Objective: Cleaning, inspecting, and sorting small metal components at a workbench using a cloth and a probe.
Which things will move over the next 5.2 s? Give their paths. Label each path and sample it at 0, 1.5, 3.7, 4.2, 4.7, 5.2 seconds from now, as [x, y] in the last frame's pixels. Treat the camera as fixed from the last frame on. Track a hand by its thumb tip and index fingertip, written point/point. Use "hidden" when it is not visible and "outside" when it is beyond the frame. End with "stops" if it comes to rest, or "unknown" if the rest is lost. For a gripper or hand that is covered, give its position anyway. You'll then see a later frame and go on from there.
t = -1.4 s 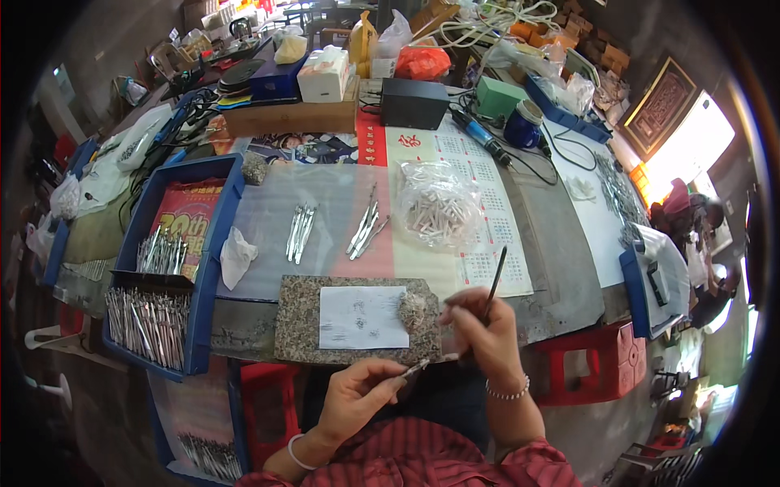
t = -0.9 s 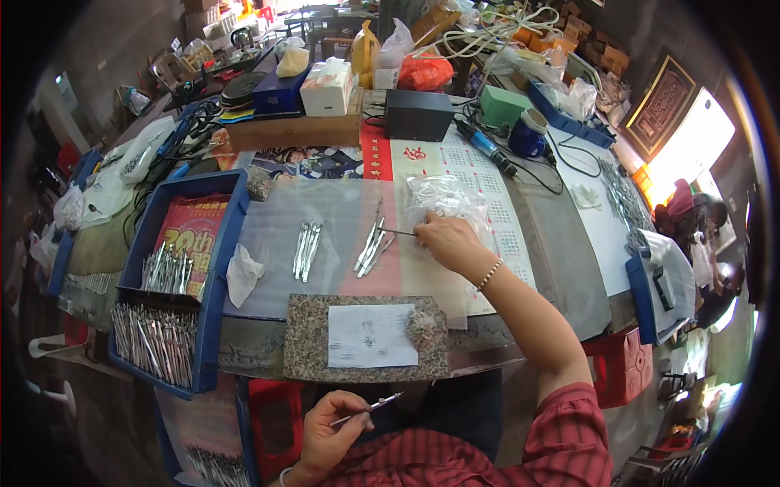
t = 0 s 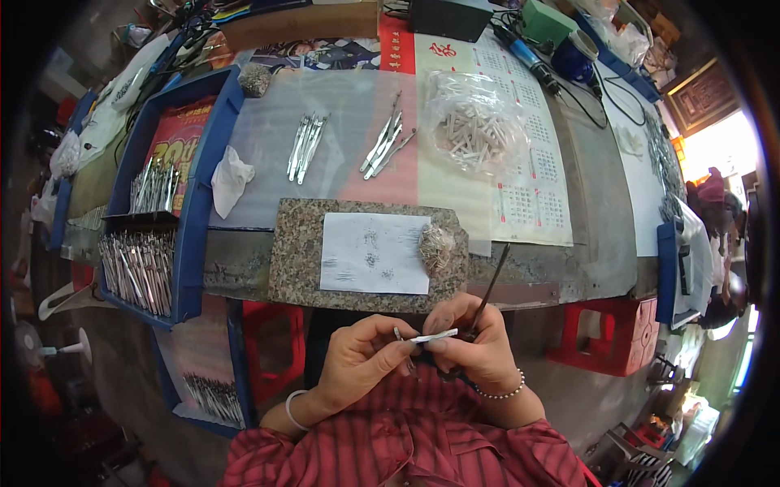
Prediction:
small dark hammer with thin metal handle: [483, 304] [472, 349] [408, 330] [404, 267] [434, 277] [497, 299]
slim silver metal component: [406, 353] [403, 366] [357, 275] [353, 272] [355, 276] [361, 273]
small white plastic insert: [435, 336] [403, 342] hidden hidden hidden hidden
left hand: [406, 348]/[411, 335] [377, 324]/[399, 319] [324, 285]/[318, 271] [324, 280]/[320, 267] [322, 277]/[318, 267] [316, 275]/[312, 266]
right hand: [433, 345]/[442, 328] [423, 357]/[417, 344] [350, 295]/[343, 273] [371, 257]/[374, 258] [397, 273]/[392, 271] [492, 290]/[449, 301]

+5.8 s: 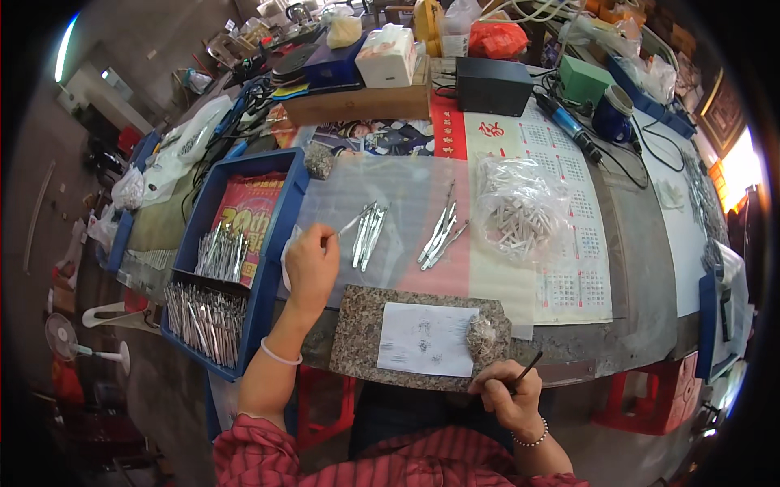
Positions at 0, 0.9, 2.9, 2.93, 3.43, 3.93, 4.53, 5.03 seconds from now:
small dark hammer with thin metal handle: [517, 380] [501, 381] [516, 246] [516, 246] [512, 243] [552, 263] [519, 374] [498, 405]
slim silver metal component: hidden [443, 203] [386, 412] [385, 411] [405, 412] [425, 418] [450, 414] [434, 406]
small white plastic insert: hidden hidden hidden hidden hidden [519, 276] [454, 390] [441, 394]
left hand: [331, 237]/[330, 237] [439, 213]/[426, 215] [375, 414]/[379, 399] [377, 414]/[380, 399] [399, 413]/[404, 401] [417, 412]/[425, 398] [435, 397]/[446, 389] [412, 385]/[431, 378]
right hand: [486, 382]/[480, 383] [469, 384]/[471, 380] [536, 250]/[535, 246] [535, 249]/[535, 245] [531, 249]/[528, 241] [524, 277]/[518, 250] [468, 395]/[472, 384] [459, 403]/[454, 395]

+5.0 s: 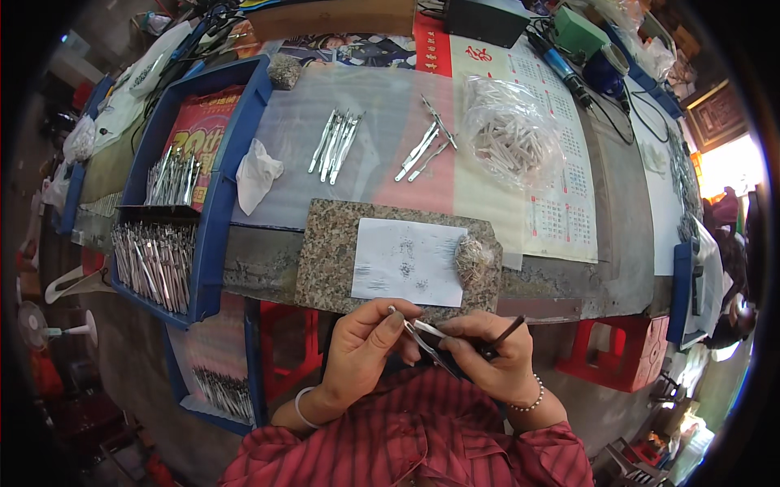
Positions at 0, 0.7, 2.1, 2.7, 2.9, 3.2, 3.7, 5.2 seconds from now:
small dark hammer with thin metal handle: [496, 342] [457, 391] [396, 282] [483, 328] [469, 297] [541, 458] [549, 458] [571, 336]
slim silver metal component: [423, 345] [409, 337] [365, 270] [394, 277] [391, 278] [396, 276] [389, 268] hidden
slim silver metal component: [440, 122] [440, 122] [440, 122] [440, 122] [440, 122] [440, 122] [440, 122] [399, 178]
small white plastic insert: [429, 329] [413, 339] hidden hidden hidden hidden hidden hidden
left hand: [396, 319]/[416, 310] [397, 330]/[413, 322] [355, 283]/[352, 268] [356, 286]/[351, 274] [354, 283]/[349, 273] [353, 283]/[349, 274] [336, 271]/[332, 265] [389, 169]/[397, 168]
right hand: [450, 340]/[444, 330] [436, 366]/[424, 347] [360, 280]/[362, 265] [415, 298]/[408, 279] [433, 295]/[425, 284] outside outside [546, 322]/[532, 321]

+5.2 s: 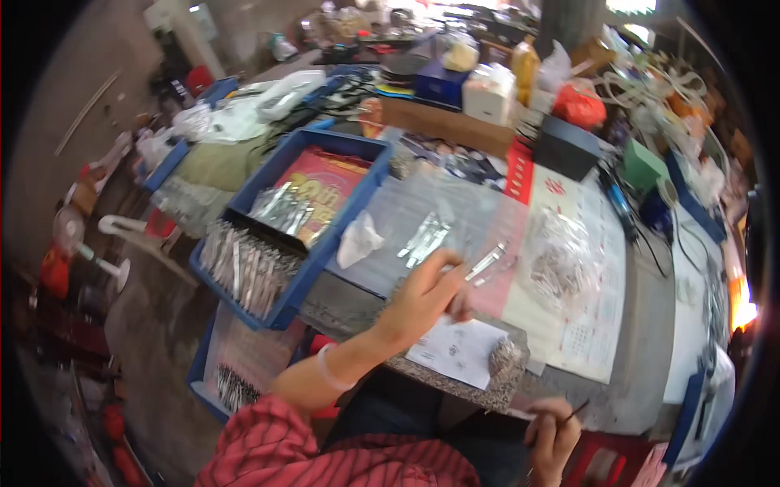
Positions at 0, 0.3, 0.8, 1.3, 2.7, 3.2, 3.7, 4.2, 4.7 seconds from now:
small dark hammer with thin metal handle: [561, 424] [585, 305] [519, 260] [544, 363] [491, 421] [462, 437] [438, 429] [454, 366] [443, 356]
slim silver metal component: [463, 280] [418, 354] [403, 395] [442, 402] [438, 412] [437, 397] [429, 392] [432, 354] [416, 347]
small white plastic insert: hidden hidden hidden [502, 380] [449, 402] [440, 393] [430, 387] hidden hidden
left hand: [457, 271]/[462, 272] [402, 364]/[400, 354] [392, 397]/[402, 386] [443, 395]/[453, 388] [436, 387]/[446, 384] [428, 379]/[443, 379] [414, 381]/[421, 374] [413, 350]/[415, 340] [400, 348]/[404, 338]
right hand: [543, 409]/[532, 407] [567, 311]/[566, 310] [531, 274]/[533, 267] [510, 377]/[511, 355] [458, 417]/[460, 402] [451, 416]/[450, 397] [449, 409]/[447, 383] [438, 370]/[450, 357] [412, 353]/[415, 340]

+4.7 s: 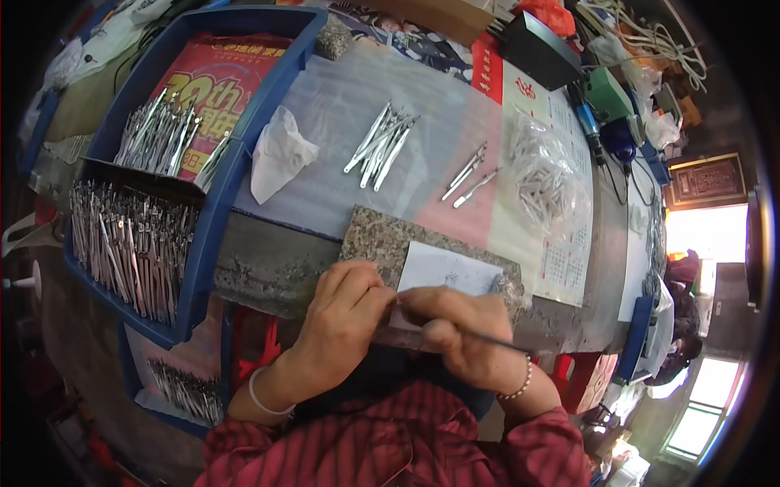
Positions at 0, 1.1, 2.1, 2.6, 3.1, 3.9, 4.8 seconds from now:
small dark hammer with thin metal handle: [463, 332] [509, 323] [528, 346] [586, 305] [545, 203] [530, 344] [499, 397]
slim silver metal component: [397, 301] [420, 306] hidden hidden hidden hidden hidden
slim silver metal component: [468, 166] [468, 166] [468, 166] [483, 145] [470, 376] [480, 382] [470, 379]
small white plastic insert: hidden hidden hidden hidden hidden [485, 366] [458, 366]
left hand: [382, 310]/[388, 300] [377, 302]/[381, 295] [443, 176]/[431, 164] [439, 174]/[430, 172] [410, 367]/[413, 356] [460, 354]/[471, 338] [448, 353]/[457, 342]
right hand: [416, 331]/[416, 310] [476, 334]/[476, 326] [506, 345]/[493, 349] [565, 295]/[555, 291] [545, 223]/[550, 221] [500, 369]/[497, 342] [469, 381]/[475, 366]

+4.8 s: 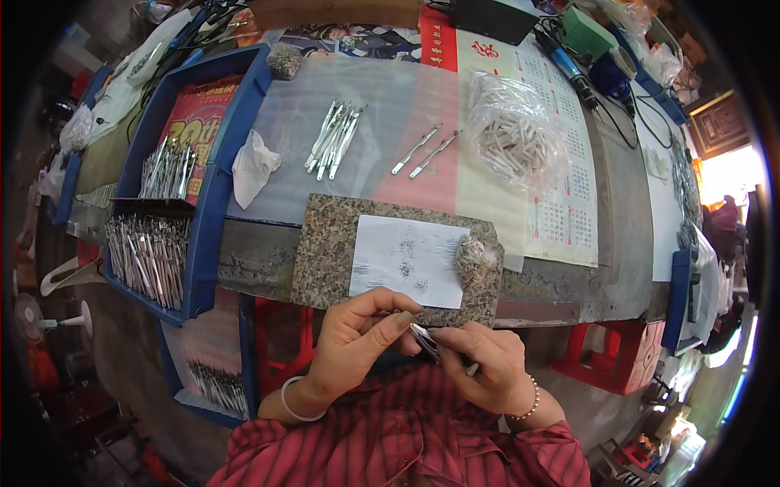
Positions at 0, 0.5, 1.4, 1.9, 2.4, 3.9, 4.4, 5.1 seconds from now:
small dark hammer with thin metal handle: [473, 368] [436, 389] [482, 320] [429, 298] [412, 285] [508, 312] [503, 320] [546, 301]
slim silver metal component: [425, 343] [400, 335] [399, 271] [375, 277] [379, 275] [389, 272] [315, 130] hidden
slim silver metal component: [414, 150] [414, 150] [414, 150] [414, 150] [414, 150] [414, 150] [414, 150] [404, 138]
small white plastic insert: [422, 332] [402, 335] hidden hidden hidden hidden hidden hidden
left hand: [403, 317]/[415, 307] [386, 331]/[392, 320] [360, 284]/[361, 271] [344, 285]/[344, 269] [348, 283]/[345, 269] [338, 275]/[339, 267] [288, 150]/[284, 149] [382, 153]/[371, 152]
right hand: [441, 351]/[436, 331] [430, 357]/[415, 338] [490, 352]/[479, 285] [382, 292]/[388, 270] [380, 274]/[380, 252] [485, 311]/[468, 314] [468, 320]/[464, 322] [510, 299]/[507, 295]

